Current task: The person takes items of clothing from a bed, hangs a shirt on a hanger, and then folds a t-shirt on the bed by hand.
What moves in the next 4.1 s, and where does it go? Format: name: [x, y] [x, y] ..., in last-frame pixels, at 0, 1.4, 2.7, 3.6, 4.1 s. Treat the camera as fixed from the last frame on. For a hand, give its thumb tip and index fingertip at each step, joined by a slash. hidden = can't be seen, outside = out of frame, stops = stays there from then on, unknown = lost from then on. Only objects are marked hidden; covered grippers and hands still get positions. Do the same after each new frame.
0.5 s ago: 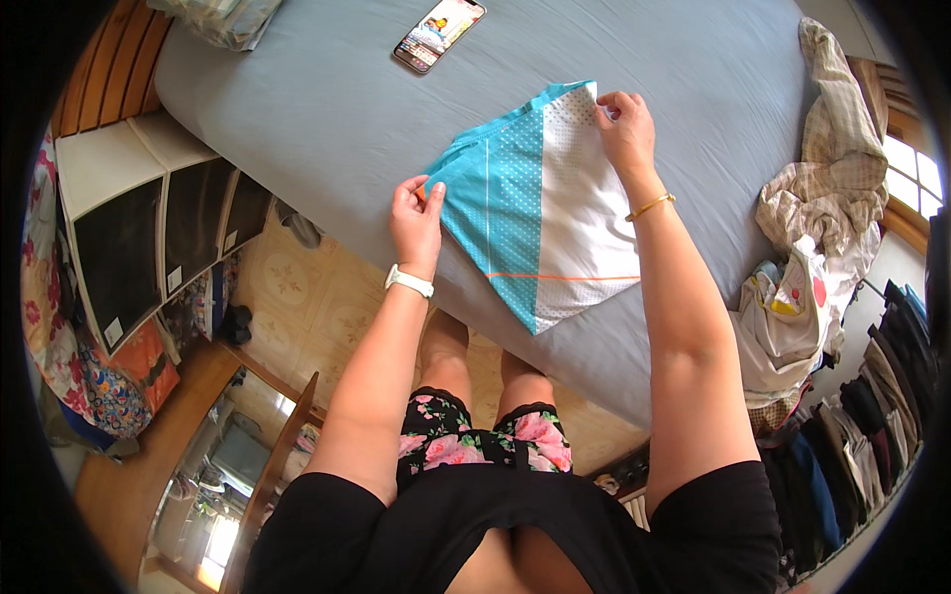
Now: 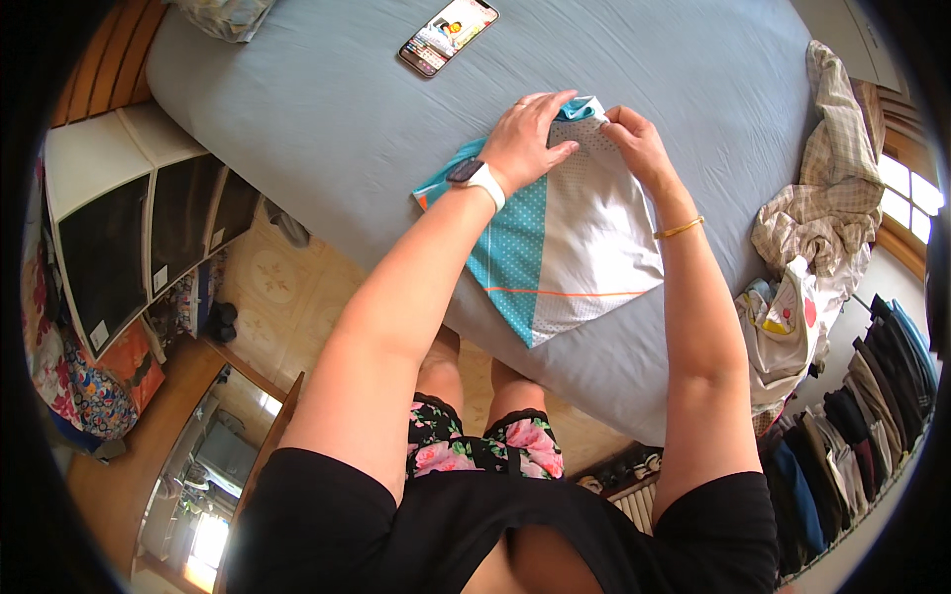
white and turquoise t-shirt: [553, 230] [553, 293] [543, 252] [568, 225] [559, 226]
left hand: [576, 137]/[575, 96] [496, 369]/[474, 344] [456, 264]/[440, 262] [546, 391]/[563, 375] [565, 147]/[555, 117]
right hand: [602, 127]/[600, 127] [658, 335]/[655, 322] [623, 194]/[634, 194] [656, 233]/[655, 220] [563, 309]/[562, 309]

